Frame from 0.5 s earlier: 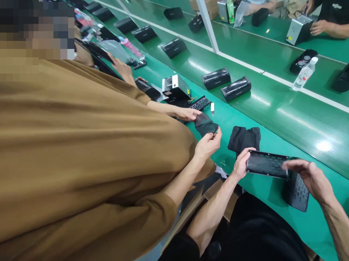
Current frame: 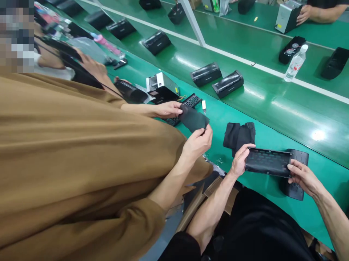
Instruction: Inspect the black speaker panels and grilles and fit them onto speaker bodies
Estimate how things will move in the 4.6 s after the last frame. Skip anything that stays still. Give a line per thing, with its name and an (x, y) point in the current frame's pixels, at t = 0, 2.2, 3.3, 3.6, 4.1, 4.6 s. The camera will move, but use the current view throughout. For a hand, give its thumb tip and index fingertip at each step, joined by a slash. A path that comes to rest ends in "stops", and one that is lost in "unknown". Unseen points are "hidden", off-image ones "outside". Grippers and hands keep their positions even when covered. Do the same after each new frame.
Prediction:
black speaker grille panel: (267, 162) (261, 158) (281, 162) (285, 160) hidden hidden
black speaker body: (297, 176) (289, 169) (327, 180) (315, 167) (304, 162) (299, 137)
left hand: (250, 149)/(254, 147) (248, 137)/(254, 138) (266, 148)/(291, 156) (279, 148)/(307, 152) (285, 145)/(315, 149) (289, 133)/(290, 125)
right hand: (287, 165)/(285, 164) (286, 172)/(298, 164) outside/(333, 166) (318, 163)/(334, 136) (307, 154)/(322, 128) (298, 167)/(334, 149)

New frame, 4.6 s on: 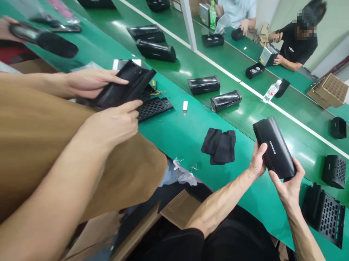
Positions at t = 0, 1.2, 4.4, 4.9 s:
black speaker body: (274, 148) (283, 165) hidden hidden
black speaker body: (226, 101) (226, 101) (238, 109) (247, 136)
left hand: (267, 145)/(267, 140) (270, 166)/(265, 139) (239, 117)/(227, 103) (243, 141)/(242, 131)
right hand: (272, 174)/(296, 160) (285, 181)/(295, 158) (271, 180)/(268, 185) (336, 219)/(340, 229)

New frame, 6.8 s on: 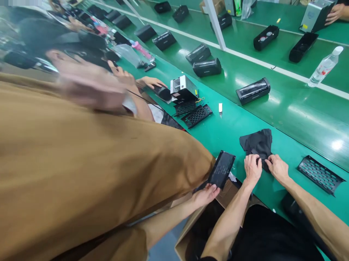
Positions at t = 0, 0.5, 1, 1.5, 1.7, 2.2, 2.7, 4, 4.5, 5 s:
black speaker grille panel: (320, 175) (320, 175) (320, 175) (320, 175) (320, 175) (320, 175) (317, 174) (326, 188) (325, 185) (332, 187)
black mesh cloth: (260, 150) (315, 134) (311, 174) (318, 179) (320, 178) (318, 173) (317, 174) (325, 189) (325, 187) (331, 188)
left hand: (258, 159)/(259, 157) (259, 157)/(257, 155) (312, 163)/(313, 165) (298, 157)/(300, 158) (270, 142)/(275, 147) (302, 162)/(302, 163) (304, 158)/(300, 158) (315, 169)/(302, 164) unknown
right hand: (267, 159)/(268, 162) (321, 135)/(320, 139) (319, 187)/(318, 185) (335, 184)/(327, 185) (337, 183)/(329, 185) (334, 176)/(333, 182) (337, 175)/(337, 179) outside/(346, 188) outside/(348, 188) outside/(347, 187)

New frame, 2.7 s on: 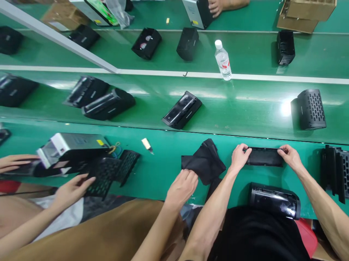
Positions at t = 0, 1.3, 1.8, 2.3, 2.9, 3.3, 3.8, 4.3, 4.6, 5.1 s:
black speaker body: (274, 201) (274, 201) (274, 201) (274, 201) (274, 201) (274, 201) (274, 201) (271, 195) (280, 180) (293, 161)
black speaker grille panel: (265, 157) (263, 176) (264, 172) (264, 175) (264, 174) (263, 174) (250, 171) (238, 177) (237, 183) (247, 186)
black mesh cloth: (265, 157) (263, 178) (264, 174) (264, 177) (264, 175) (264, 176) (249, 173) (237, 179) (236, 185) (245, 188)
left hand: (251, 149)/(248, 151) (246, 167)/(241, 164) unknown
right hand: (277, 149)/(280, 151) (281, 172)/(280, 163) (281, 170)/(281, 162) (282, 168)/(280, 162) (282, 167)/(280, 162) (282, 169)/(281, 162) (273, 182)/(271, 173) (277, 202)/(267, 183) (276, 177)/(279, 162) (290, 171)/(298, 154)

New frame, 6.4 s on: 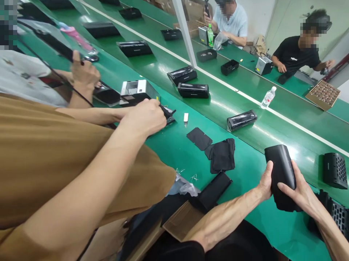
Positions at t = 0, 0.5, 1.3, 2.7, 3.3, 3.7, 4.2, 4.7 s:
black speaker body: (282, 177) (285, 162) (289, 167) (283, 186) (286, 188) (287, 185) (291, 187) (291, 187)
left hand: (269, 159)/(285, 165) (268, 150)/(276, 150) (276, 167)/(288, 173) (261, 182)/(260, 159) (262, 188)/(262, 161) (265, 189)/(266, 161) (263, 196)/(267, 159) (269, 192)/(270, 158)
right hand: (279, 178)/(291, 160) (285, 184)/(302, 172) (283, 190)/(305, 163) (293, 205)/(300, 185) (298, 208)/(304, 184) (302, 204)/(307, 182) (305, 206)/(315, 180) (306, 207)/(312, 183)

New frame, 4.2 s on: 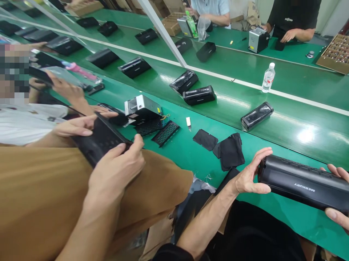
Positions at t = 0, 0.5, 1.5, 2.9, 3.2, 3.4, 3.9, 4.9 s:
black speaker body: (303, 186) (303, 184) (291, 181) hidden hidden hidden hidden hidden
black speaker body: (257, 116) (257, 116) (257, 116) (257, 116) (257, 116) (257, 116) (257, 116) (270, 122)
black speaker grille panel: (227, 181) (227, 181) (227, 181) (227, 181) (234, 184) (247, 180) (277, 177) (237, 161)
left hand: (271, 198)/(273, 153) (276, 194)/(276, 152) (273, 175)/(268, 153) (221, 174)/(222, 176) (231, 178)/(230, 180) (243, 174)/(240, 177) (262, 162)/(265, 168) (224, 153)/(245, 152)
right hand: (325, 203)/(336, 169) (326, 202)/(334, 172) (312, 192)/(309, 176) (327, 139)/(319, 140) unknown

